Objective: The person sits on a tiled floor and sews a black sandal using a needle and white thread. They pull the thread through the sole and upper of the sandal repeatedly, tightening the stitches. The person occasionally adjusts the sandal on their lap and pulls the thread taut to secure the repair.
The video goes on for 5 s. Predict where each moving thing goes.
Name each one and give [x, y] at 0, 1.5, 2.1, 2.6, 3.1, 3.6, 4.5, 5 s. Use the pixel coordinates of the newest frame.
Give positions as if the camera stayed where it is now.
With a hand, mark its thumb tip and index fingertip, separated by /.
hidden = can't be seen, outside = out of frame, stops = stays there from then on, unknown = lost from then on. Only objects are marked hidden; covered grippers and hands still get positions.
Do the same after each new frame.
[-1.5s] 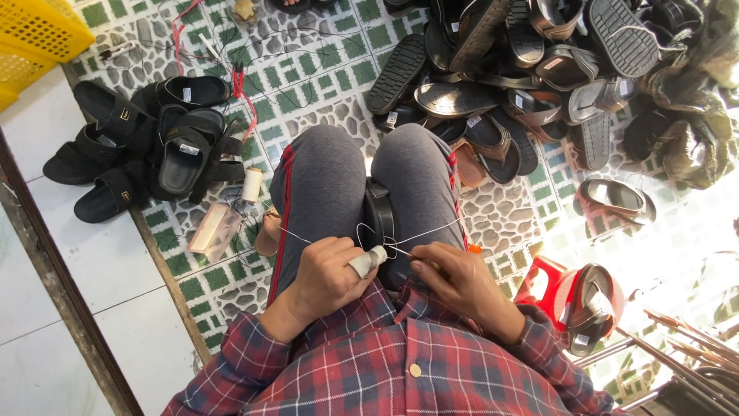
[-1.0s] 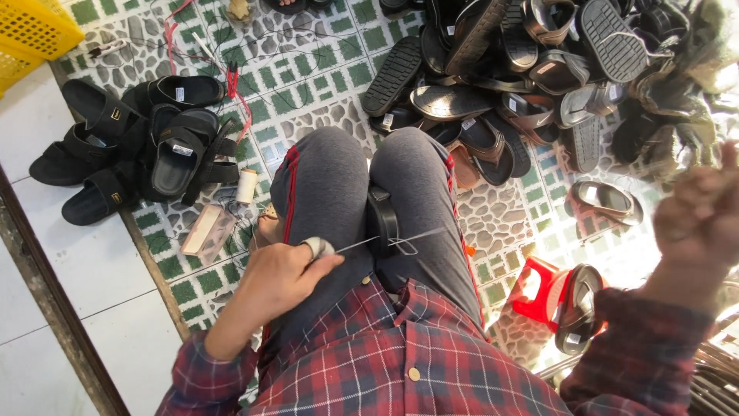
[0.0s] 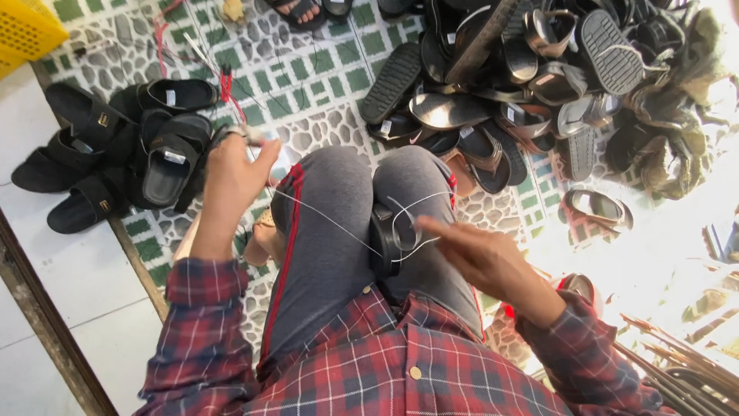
wooden-handled sewing awl: [425, 226] hidden hidden [412, 271] [403, 281] [464, 283] [434, 280] [421, 290]
length of white thread: [379, 252] [395, 262] [422, 243] [434, 254] [417, 265] [411, 278] [411, 273] [393, 282]
left hand: [278, 142]/[273, 148] [397, 286]/[378, 226] [400, 292]/[381, 234] [370, 281]/[356, 273] [357, 282]/[358, 280] [376, 281]/[361, 289] [400, 295]/[379, 305] [377, 307]/[356, 318]
right hand: [441, 247]/[419, 218] [428, 263]/[394, 254] [412, 280]/[392, 267] [420, 287]/[398, 271] [413, 294]/[389, 282] [491, 301]/[459, 284] [433, 294]/[430, 281] [419, 299]/[412, 289]

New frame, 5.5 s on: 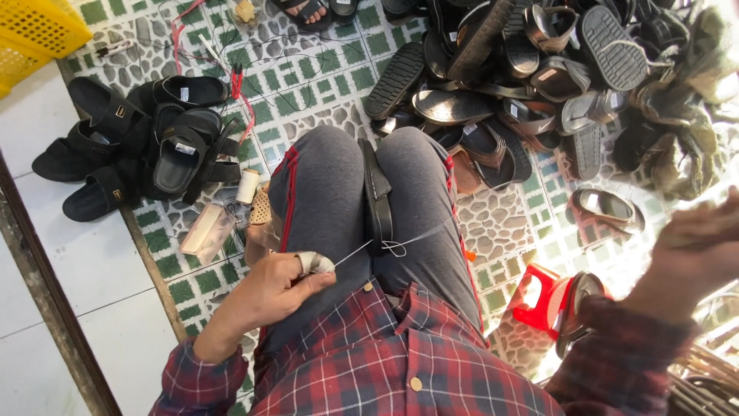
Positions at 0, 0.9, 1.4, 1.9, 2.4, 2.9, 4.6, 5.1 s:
black sandal with white stitching: [376, 199] [376, 182] [377, 184] [376, 181] [372, 189] [392, 195] [381, 196] [378, 197]
wooden-handled sewing awl: [704, 237] hidden hidden [379, 224] [390, 239] [401, 253] [450, 250] [423, 235]
length of white thread: [390, 245] [360, 219] [378, 233] [368, 222] [282, 249] [389, 254] [399, 244] [393, 248]
left hand: [332, 278]/[303, 282] [275, 125]/[260, 146] [390, 254]/[376, 192] [391, 244]/[374, 190] [361, 270]/[366, 265] [382, 256]/[381, 239] [341, 275]/[322, 287] [307, 183]/[333, 216]
right hand: [669, 205]/[676, 206] [426, 240]/[399, 215] [427, 237]/[392, 226] [406, 240]/[384, 225] [401, 267]/[388, 246] [448, 274]/[421, 246] [463, 249]/[450, 245] [500, 221]/[495, 194]

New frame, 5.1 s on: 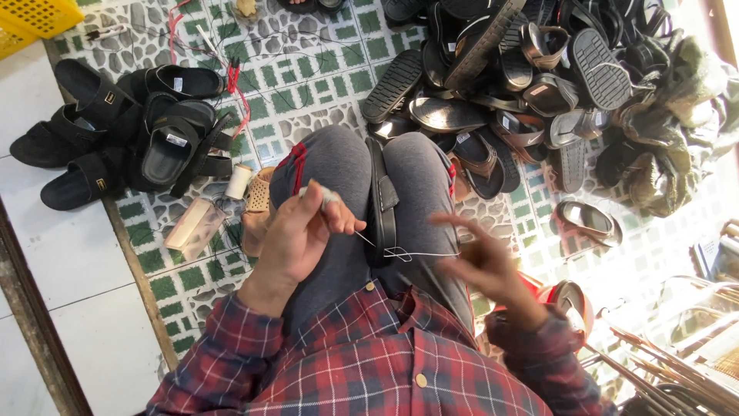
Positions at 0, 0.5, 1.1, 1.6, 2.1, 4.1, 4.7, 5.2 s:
wooden-handled sewing awl: [423, 241] [394, 222] hidden hidden [402, 258] [653, 223] [432, 216] hidden
length of white thread: [395, 252] [342, 203] [373, 240] [369, 235] [444, 246] [403, 253] [374, 239] [366, 240]
left hand: [314, 183]/[338, 218] [263, 83]/[271, 117] [389, 265]/[376, 198] [388, 260]/[370, 210] [367, 278]/[367, 281] [314, 253]/[329, 275] [241, 113]/[244, 144] [362, 241]/[343, 202]
right hand: [499, 230]/[495, 204] [400, 241]/[393, 220] [422, 248]/[394, 236] [399, 253]/[385, 238] [409, 276]/[390, 259] [684, 201]/[683, 175] [421, 232]/[419, 231] [420, 260]/[399, 234]

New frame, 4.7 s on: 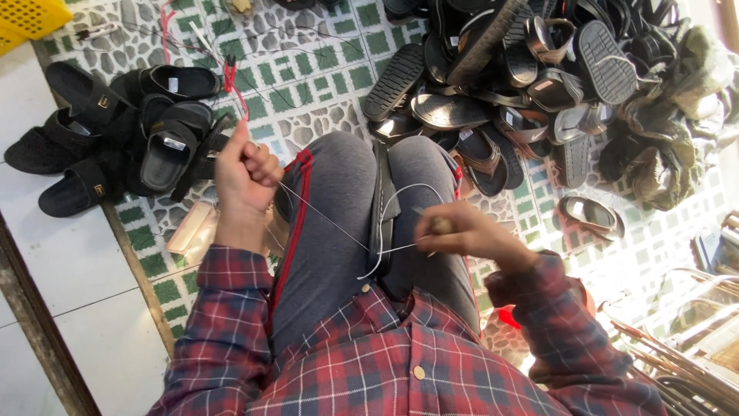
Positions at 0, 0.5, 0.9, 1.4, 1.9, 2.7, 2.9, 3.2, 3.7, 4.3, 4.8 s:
black sandal with white stitching: [382, 208] [385, 206] [388, 204] [388, 197] [387, 210] [398, 211] [395, 209] [391, 211] [390, 213] [393, 219] [384, 214]
wooden-handled sewing awl: [438, 225] hidden hidden hidden [392, 280] [465, 282] [428, 297] [436, 278] [438, 288] [450, 287] [447, 221]
length of white thread: [379, 250] [371, 251] [380, 257] [373, 247] [376, 290] [418, 272] [399, 272] [405, 270] [396, 273] [400, 277] [379, 262]
left hand: [239, 122]/[244, 155] [368, 254]/[347, 215] [387, 279]/[374, 221] [399, 275]/[381, 214] [362, 319]/[359, 318] [379, 264]/[353, 280] [339, 229]/[321, 250] [374, 258]/[343, 279] [387, 302]/[356, 314] [306, 236]/[324, 266] [237, 165]/[235, 186]
right hand: [426, 242]/[424, 241] [425, 269]/[404, 244] [423, 265]/[397, 245] [410, 261]/[393, 253] [404, 292]/[387, 278] [488, 305]/[464, 277] [448, 307]/[421, 287] [441, 295]/[422, 274] [462, 304]/[450, 302] [441, 300]/[427, 289] [448, 249]/[438, 218]

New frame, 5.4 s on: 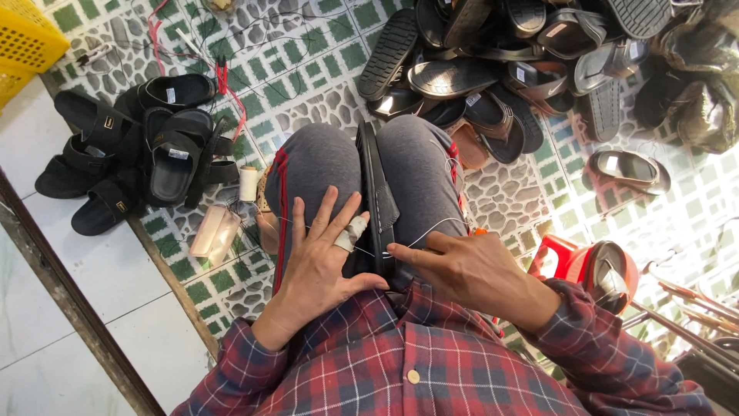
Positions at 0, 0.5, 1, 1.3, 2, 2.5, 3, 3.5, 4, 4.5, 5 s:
black sandal with white stitching: [376, 199] [375, 193] [375, 202] [377, 203] [378, 199] [387, 201] [379, 199] [368, 194] [357, 209] [354, 216] [348, 220]
wooden-handled sewing awl: hidden hidden [390, 266] [383, 259] hidden hidden [428, 241] [386, 239] [367, 248] [366, 257] [363, 284]
length of white thread: [381, 254] [422, 229] [412, 256] [364, 261] [441, 232] [365, 250] [384, 245] [405, 215] [328, 242] [394, 236] [391, 249]
left hand: [390, 288]/[368, 214] [397, 275]/[368, 210] [350, 301]/[349, 299] [353, 258]/[360, 256] [351, 272]/[351, 250] [387, 278]/[350, 229] [373, 262]/[356, 248] [326, 255]/[313, 221] [257, 267]/[249, 244] [344, 286]/[316, 243] [341, 311]/[316, 279]
right hand: [421, 264]/[388, 251] [410, 261]/[382, 243] [398, 283]/[384, 262] [396, 270]/[381, 260] [396, 270]/[373, 252] [412, 267]/[387, 255] [443, 266]/[424, 238] [362, 261]/[365, 227] [340, 271]/[346, 245] [340, 279]/[344, 260] [343, 306]/[342, 293]

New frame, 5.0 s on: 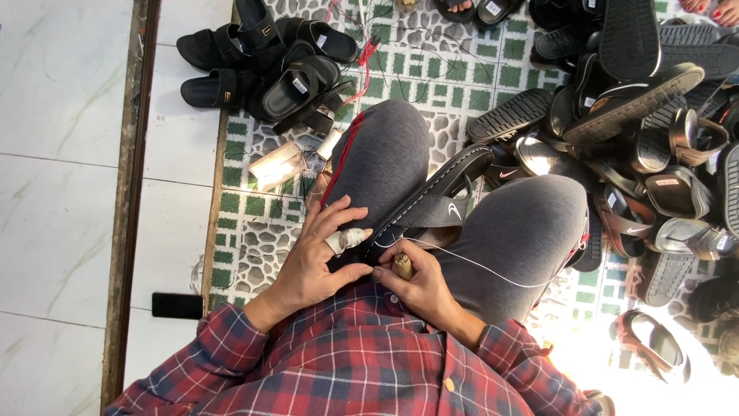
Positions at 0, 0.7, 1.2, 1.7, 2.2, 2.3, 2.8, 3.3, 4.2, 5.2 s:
black sandal with white stitching: [427, 203] [430, 199] [427, 197] [433, 211] [460, 214] [466, 217] [467, 217] [463, 215] [466, 212] [470, 211]
wooden-handled sewing awl: [402, 265] [419, 246] [431, 228] [440, 263] [451, 283] [456, 278] hidden hidden [451, 277] [477, 301]
length of white thread: [445, 251] [453, 242] [474, 252] [476, 246] [483, 257] [481, 256] [484, 255] [481, 253] [485, 252] [450, 265]
left hand: [375, 272]/[374, 232] [367, 250]/[374, 209] [384, 257]/[389, 201] [404, 267]/[402, 243] [421, 276]/[428, 251] [421, 276]/[431, 248] [427, 284]/[442, 237] [429, 286]/[442, 243] [407, 305]/[411, 301] [417, 216]/[388, 221]
right hand: [374, 272]/[379, 260] [381, 258]/[395, 241] [399, 243]/[408, 217] [414, 272]/[423, 254] [420, 291]/[444, 260] [435, 287]/[449, 256] [463, 301]/[449, 270] [465, 295]/[443, 268] [453, 293]/[439, 273] [486, 321]/[475, 303]

